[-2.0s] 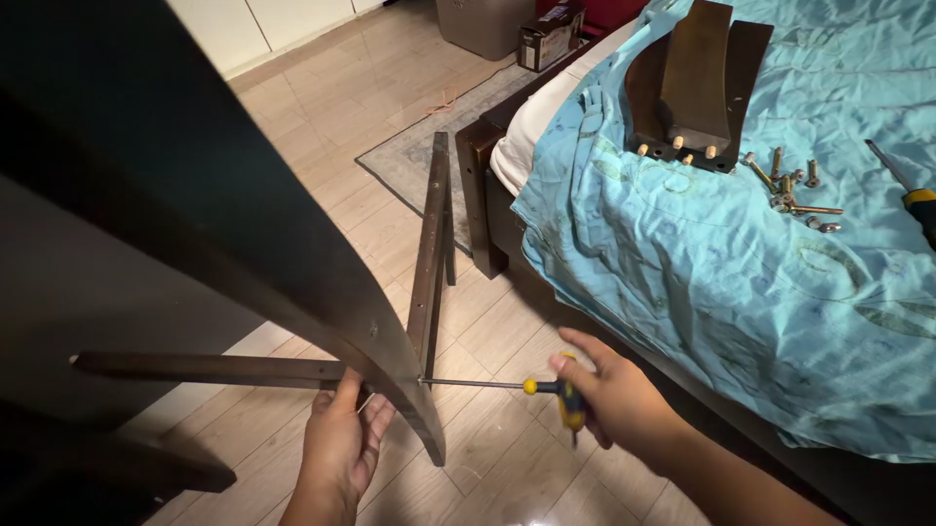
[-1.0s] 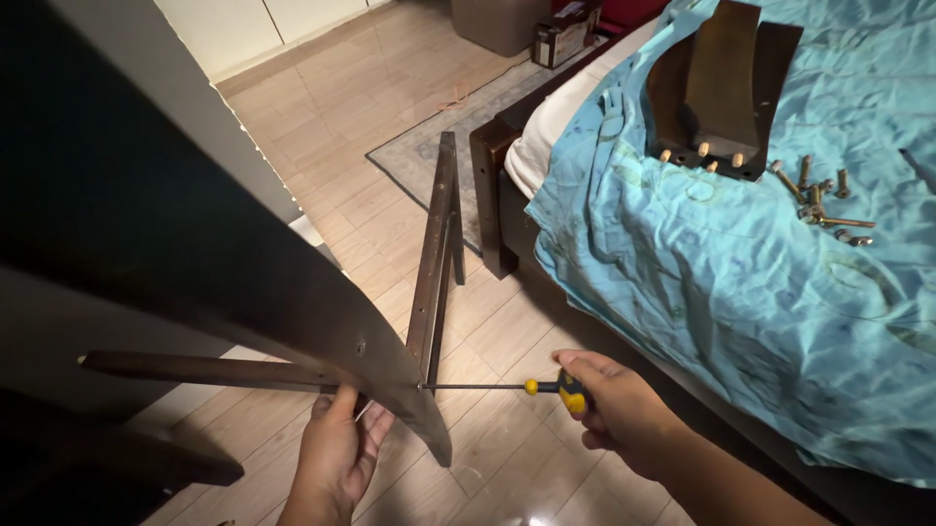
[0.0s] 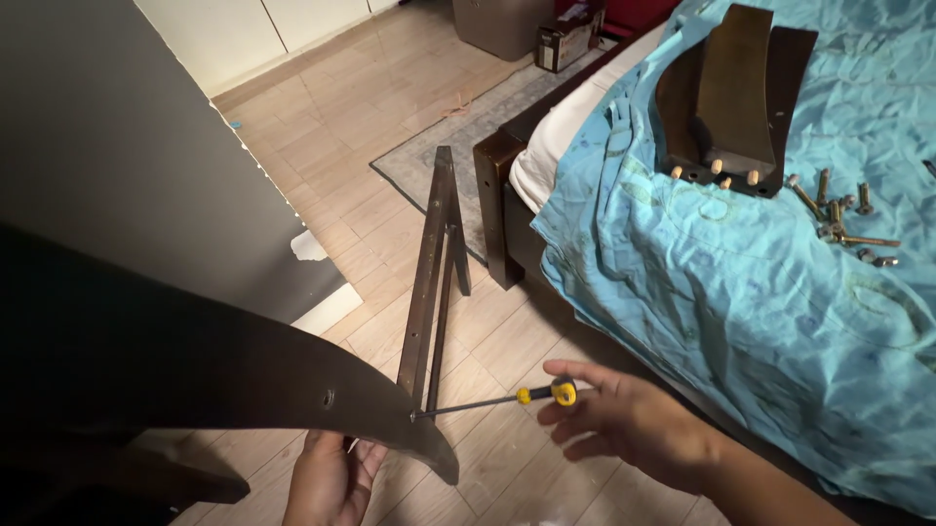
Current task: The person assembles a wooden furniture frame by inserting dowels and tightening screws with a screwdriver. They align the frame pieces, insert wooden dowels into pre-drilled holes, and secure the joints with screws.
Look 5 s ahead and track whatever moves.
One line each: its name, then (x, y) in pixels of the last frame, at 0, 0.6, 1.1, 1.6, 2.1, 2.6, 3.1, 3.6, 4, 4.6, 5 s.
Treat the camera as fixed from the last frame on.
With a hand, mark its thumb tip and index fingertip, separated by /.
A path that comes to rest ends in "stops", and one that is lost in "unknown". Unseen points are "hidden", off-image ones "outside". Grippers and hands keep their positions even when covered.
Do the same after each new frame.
yellow and black T-handle hex driver: (537, 393) (539, 403) (531, 391) (533, 401) (542, 384) (543, 365) (556, 324) (577, 342) (571, 331) (563, 343) (557, 352)
dark wooden chair frame: (383, 409) (385, 414) (377, 414) (384, 411) (394, 409) (397, 390) (415, 360) (422, 329) (420, 333) (419, 324) (404, 333)
left hand: (344, 408)/(356, 398) (343, 414)/(349, 399) (340, 413)/(350, 401) (339, 409)/(353, 400) (351, 408)/(360, 405) (351, 389)/(364, 387) (376, 362)/(378, 362) (382, 327)/(367, 333) (383, 324)/(376, 328) (379, 313)/(384, 327) (370, 317)/(383, 326)
right hand: (572, 397)/(549, 375) (557, 376)/(542, 374) (546, 380)/(551, 407) (566, 420)/(534, 370) (564, 354)/(567, 367) (564, 369)/(560, 351) (589, 320)/(583, 302) (607, 372)/(592, 323) (606, 319)/(595, 286) (576, 367)/(565, 312) (575, 360)/(574, 301)

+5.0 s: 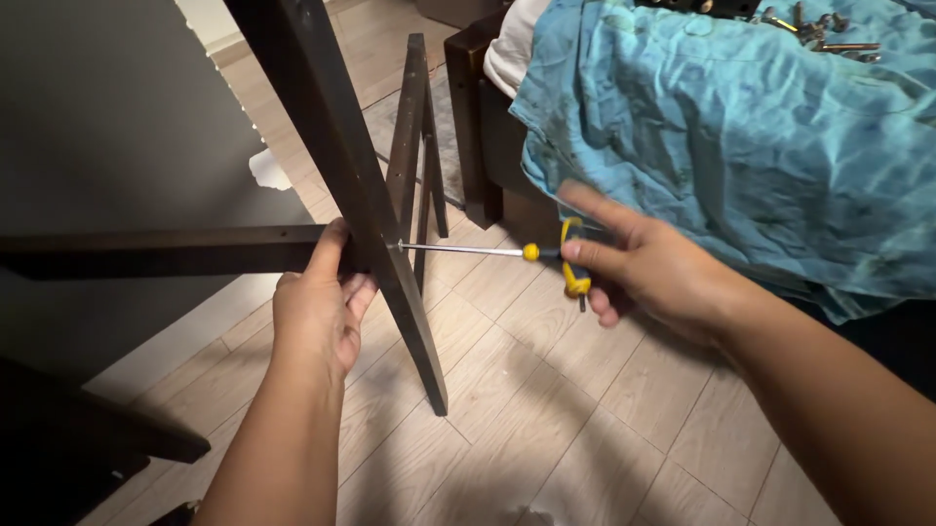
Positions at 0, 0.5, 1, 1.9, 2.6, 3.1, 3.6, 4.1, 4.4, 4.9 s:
yellow and black T-handle hex driver: (547, 253) (549, 251) (552, 256) (555, 230) (547, 234) (543, 231) (539, 229) stops
left hand: (338, 221)/(353, 242) (336, 221)/(324, 252) (342, 217)/(289, 239) (340, 214)/(289, 253) (335, 222)/(299, 255) (335, 219)/(291, 264) (328, 219)/(290, 265) (327, 220)/(304, 260) (327, 217)/(318, 248) (330, 216)/(318, 245)
right hand: (568, 251)/(559, 202) (579, 264)/(555, 240) (571, 230)/(549, 240) (579, 205)/(565, 204) (571, 261)/(563, 211) (559, 191)/(567, 259) (587, 262)/(560, 179) (525, 251)/(545, 213) (546, 241)/(543, 215) (545, 247)/(544, 230)

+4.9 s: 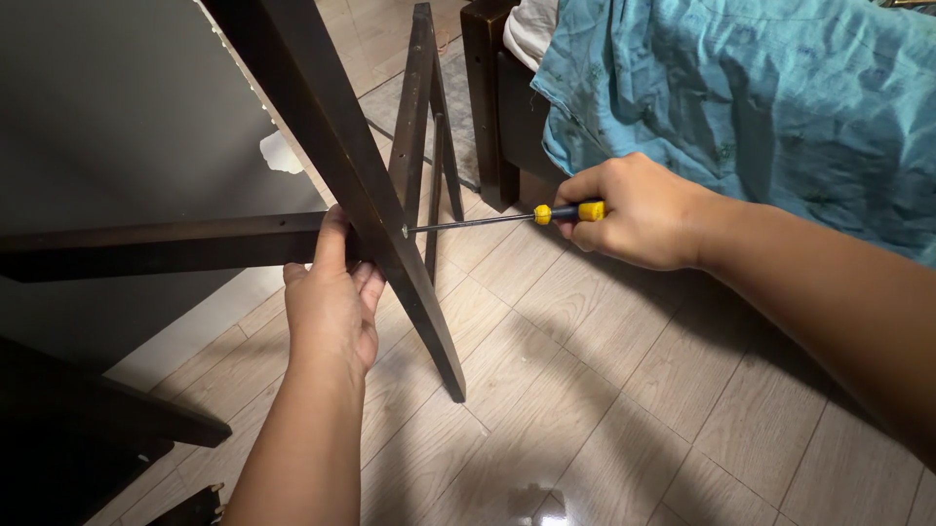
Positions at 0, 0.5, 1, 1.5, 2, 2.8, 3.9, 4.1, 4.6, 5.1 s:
yellow and black T-handle hex driver: (559, 213) (553, 230) (577, 235) (537, 293) (556, 277) (298, 323) (243, 321) (249, 323) (256, 341) (308, 331)
dark wooden chair frame: (383, 232) (377, 236) (349, 244) (380, 227) (350, 234) (155, 319) (177, 315) (186, 309) (180, 300) (231, 317)
left hand: (338, 206)/(325, 238) (330, 208)/(329, 237) (306, 239)/(219, 281) (323, 174)/(320, 172) (358, 202)/(328, 197) (177, 306)/(178, 270) (175, 357)/(142, 299) (171, 408)/(139, 360) outside outside
right hand: (562, 237)/(560, 221) (566, 257)/(550, 244) (574, 272)/(563, 266) (533, 324)/(510, 318) (528, 274)/(536, 318) (250, 342)/(301, 351) (167, 331)/(178, 279) (175, 332)/(192, 264) (239, 320)/(205, 255) (254, 320)/(284, 337)

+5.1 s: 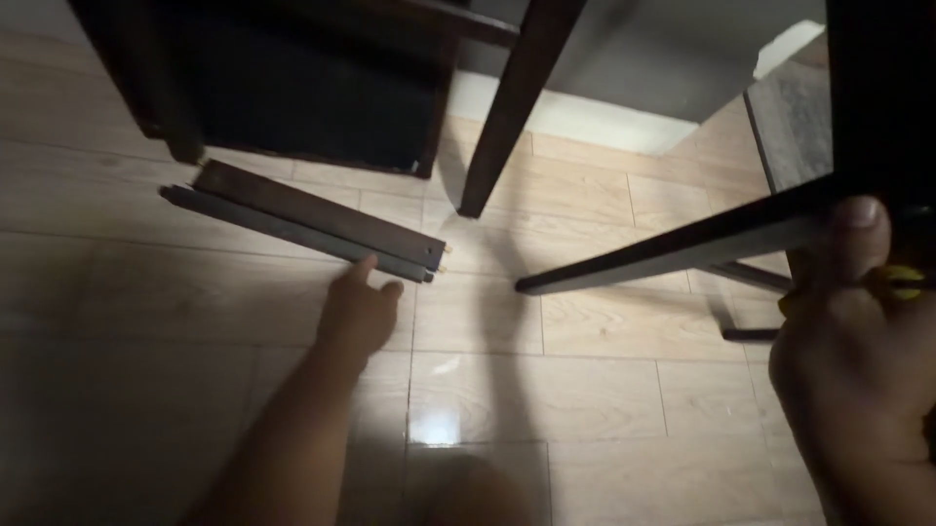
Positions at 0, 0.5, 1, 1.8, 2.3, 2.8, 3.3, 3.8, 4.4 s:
yellow and black T-handle hex driver: (895, 282) outside (868, 195) (861, 236) (739, 391) (494, 361) (356, 308) (338, 339) (332, 344)
dark wooden chair frame: (870, 190) (856, 158) (773, 143) (742, 161) (714, 143) stops
wide wooden rail with dowels: (322, 215) (322, 215) (322, 215) (322, 215) (322, 215) (322, 215) (322, 215) (322, 215) (292, 237)
narrow dark wooden bar: (295, 234) (295, 234) (295, 234) (295, 234) (295, 234) (295, 234) (295, 234) (295, 234) (269, 257)
left hand: (399, 282)/(370, 257) (680, 284)/(653, 195) (629, 225)/(632, 168) (659, 221)/(619, 137) (545, 278)/(479, 194) (386, 334)/(380, 306) (368, 312)/(391, 313) (327, 314)/(336, 312) (321, 316)/(339, 327)
right hand: (838, 208)/(792, 244) (870, 161)/(905, 133) (810, 115)/(796, 80) (806, 158)/(870, 41) (647, 367)/(666, 418) (439, 370)/(468, 418) (369, 345)/(360, 342) (382, 309)/(379, 257) (381, 316)/(401, 249)

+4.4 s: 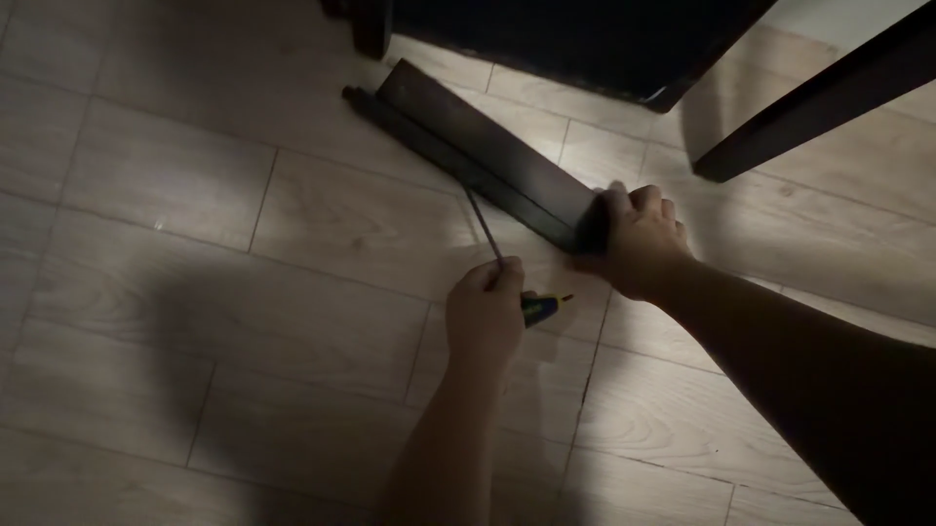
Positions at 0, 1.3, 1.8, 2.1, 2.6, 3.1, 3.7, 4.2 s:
yellow and black T-handle hex driver: (519, 297) outside hidden hidden hidden hidden hidden hidden
left hand: (516, 261)/(526, 276) outside/(874, 451) unknown
right hand: (569, 270)/(613, 187) outside unknown

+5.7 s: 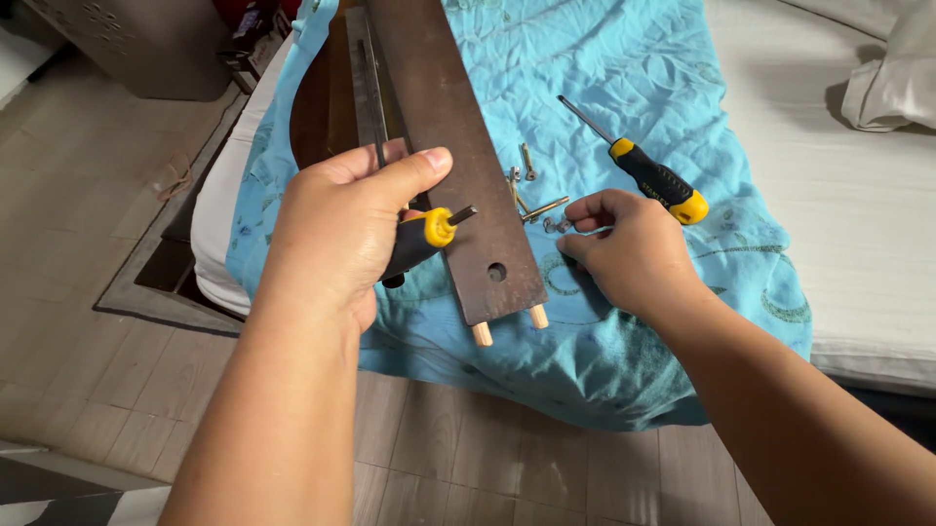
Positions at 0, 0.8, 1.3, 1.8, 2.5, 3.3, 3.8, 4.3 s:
yellow and black T-handle hex driver: (415, 234) (417, 233) (202, 322) outside outside outside outside outside
wide wooden rail with dowels: (450, 139) (458, 141) (250, 214) outside outside outside outside outside
short metal bolt: (565, 225) (588, 215) hidden hidden hidden hidden hidden hidden
left hand: (441, 155)/(440, 160) (446, 149)/(447, 142) (190, 205)/(220, 178) outside outside outside outside outside/(71, 489)
right hand: (564, 246)/(575, 222) (598, 194)/(575, 206) (281, 232)/(263, 243) outside (3, 371)/outside outside outside (18, 469)/(92, 451)

